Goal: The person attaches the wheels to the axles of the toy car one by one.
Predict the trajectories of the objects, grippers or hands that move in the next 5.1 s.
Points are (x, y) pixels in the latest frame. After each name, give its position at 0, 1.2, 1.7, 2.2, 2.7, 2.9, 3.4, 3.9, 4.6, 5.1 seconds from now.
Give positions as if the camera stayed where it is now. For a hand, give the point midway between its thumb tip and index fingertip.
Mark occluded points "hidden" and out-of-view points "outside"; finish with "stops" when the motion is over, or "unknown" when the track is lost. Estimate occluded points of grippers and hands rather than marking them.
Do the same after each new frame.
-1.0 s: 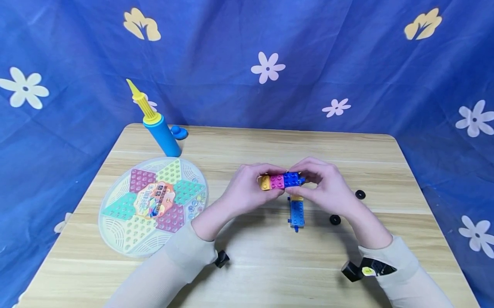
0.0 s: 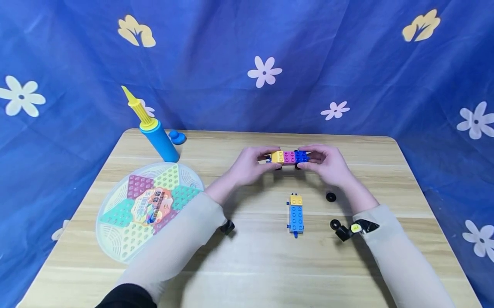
light blue and yellow toy car: (296, 215) (296, 215) (296, 215) (296, 215) (296, 215) (297, 209) (294, 196) (288, 191) (290, 191) (287, 195)
black toy wheel: (335, 224) (335, 224) (335, 224) (335, 224) (335, 223) (335, 223) (331, 213) (320, 199) (305, 202) (302, 209)
left hand: (267, 157) (264, 143) (281, 187) (288, 213) (289, 216) (289, 209) (286, 200) (280, 195) (281, 197) (279, 201)
right hand: (286, 158) (292, 150) (307, 175) (317, 212) (319, 226) (320, 225) (317, 216) (307, 204) (295, 205) (289, 211)

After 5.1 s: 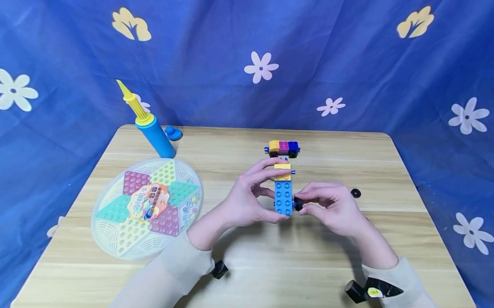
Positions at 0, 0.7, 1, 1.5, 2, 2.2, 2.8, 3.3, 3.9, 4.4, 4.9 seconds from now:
light blue and yellow toy car: (283, 190) (281, 187) (280, 188) (283, 187) (285, 184) (285, 183) (286, 186) (289, 188) (291, 187) (296, 185) (291, 184)
left hand: (275, 196) (274, 192) (272, 193) (276, 193) (277, 191) (277, 190) (277, 188) (278, 192) (277, 190) (277, 183) (279, 174)
right hand: (285, 206) (281, 202) (280, 203) (286, 203) (285, 200) (286, 196) (283, 207) (283, 196) (282, 193) (285, 192) (281, 192)

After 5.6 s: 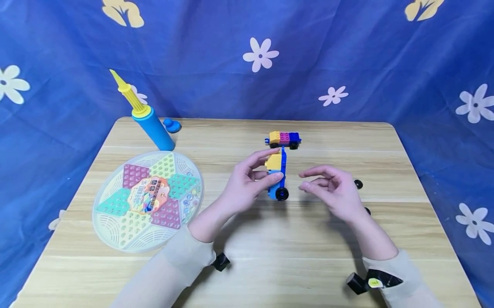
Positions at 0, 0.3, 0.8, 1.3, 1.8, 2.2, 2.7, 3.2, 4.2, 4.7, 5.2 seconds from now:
light blue and yellow toy car: (277, 175) (270, 177) (268, 179) (271, 180) (277, 182) (280, 184) (281, 187) (282, 188) (280, 188) (283, 181) (280, 182)
black toy wheel: (282, 194) (276, 196) (273, 196) (276, 198) (281, 201) (284, 204) (286, 205) (285, 206) (284, 206) (282, 203) (275, 201)
black toy wheel: hidden hidden (328, 183) (324, 179) (307, 173) (296, 172) (291, 175) (292, 177) (291, 177) (296, 178) (292, 188)
left hand: (267, 163) (260, 164) (258, 167) (261, 170) (268, 172) (271, 174) (274, 175) (275, 177) (274, 178) (270, 179) (269, 181)
right hand: (292, 180) (310, 177) (315, 183) (310, 179) (292, 175) (280, 176) (275, 178) (276, 180) (274, 181) (280, 184) (286, 180)

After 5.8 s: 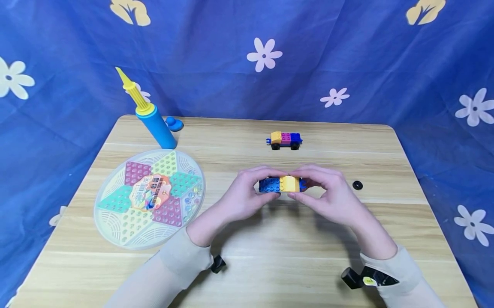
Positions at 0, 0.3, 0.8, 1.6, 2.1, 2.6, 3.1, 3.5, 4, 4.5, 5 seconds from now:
light blue and yellow toy car: (281, 184) (281, 184) (284, 172) (277, 169) (272, 167) (263, 167) (260, 167) (262, 169) (267, 172) (270, 171) (272, 172)
black toy wheel: hidden hidden hidden hidden hidden (263, 153) (263, 153) (266, 155) (272, 156) (278, 155) (280, 157)
black toy wheel: (366, 212) (366, 212) (366, 212) (366, 212) (366, 212) (364, 211) (362, 211) (361, 210) (338, 191) (308, 184) (289, 189)
left hand: (271, 186) (269, 183) (259, 166) (258, 157) (252, 156) (246, 156) (244, 156) (247, 157) (255, 161) (259, 159) (262, 161)
right hand: (277, 187) (279, 188) (286, 183) (275, 186) (285, 189) (325, 185) (344, 204) (344, 213) (323, 194) (291, 189) (272, 193)

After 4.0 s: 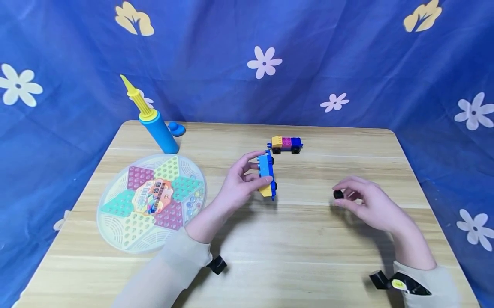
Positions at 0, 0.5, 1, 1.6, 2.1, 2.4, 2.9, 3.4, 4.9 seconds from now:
light blue and yellow toy car: (267, 175) (270, 175) (272, 176) (275, 178) (275, 179) (274, 180) (274, 181) (275, 183) (270, 182)
black toy wheel: (272, 160) (278, 159) (280, 160) (282, 163) (283, 164) (282, 165) (282, 166) (283, 168) (277, 166)
black toy wheel: (338, 194) (308, 188) (288, 192) (281, 195) (281, 197) (281, 195) (281, 196) (282, 199) (275, 198)
left hand: (255, 165) (259, 163) (262, 165) (265, 168) (266, 169) (265, 169) (264, 170) (265, 173) (259, 171)
right hand: (323, 198) (291, 192) (272, 196) (265, 199) (265, 201) (265, 200) (265, 202) (266, 204) (327, 183)

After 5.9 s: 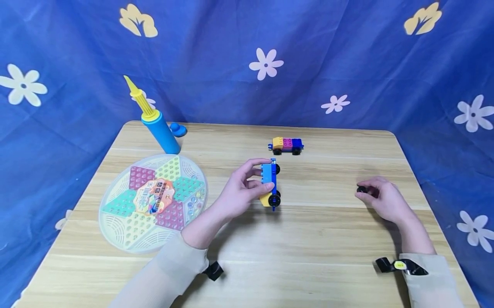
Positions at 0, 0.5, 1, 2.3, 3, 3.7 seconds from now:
light blue and yellow toy car: (269, 184) (273, 184) (278, 186) (283, 188) (279, 188) (278, 186)
black toy wheel: (274, 200) (277, 201) (282, 202) (287, 205) (284, 204) hidden
black toy wheel: (361, 189) (353, 174) (327, 175) (290, 176) (287, 176) hidden
left hand: (259, 174) (263, 174) (269, 176) (274, 179) (272, 178) (269, 188)
right hand: (346, 189) (338, 175) (311, 174) (273, 177) (271, 178) (270, 183)

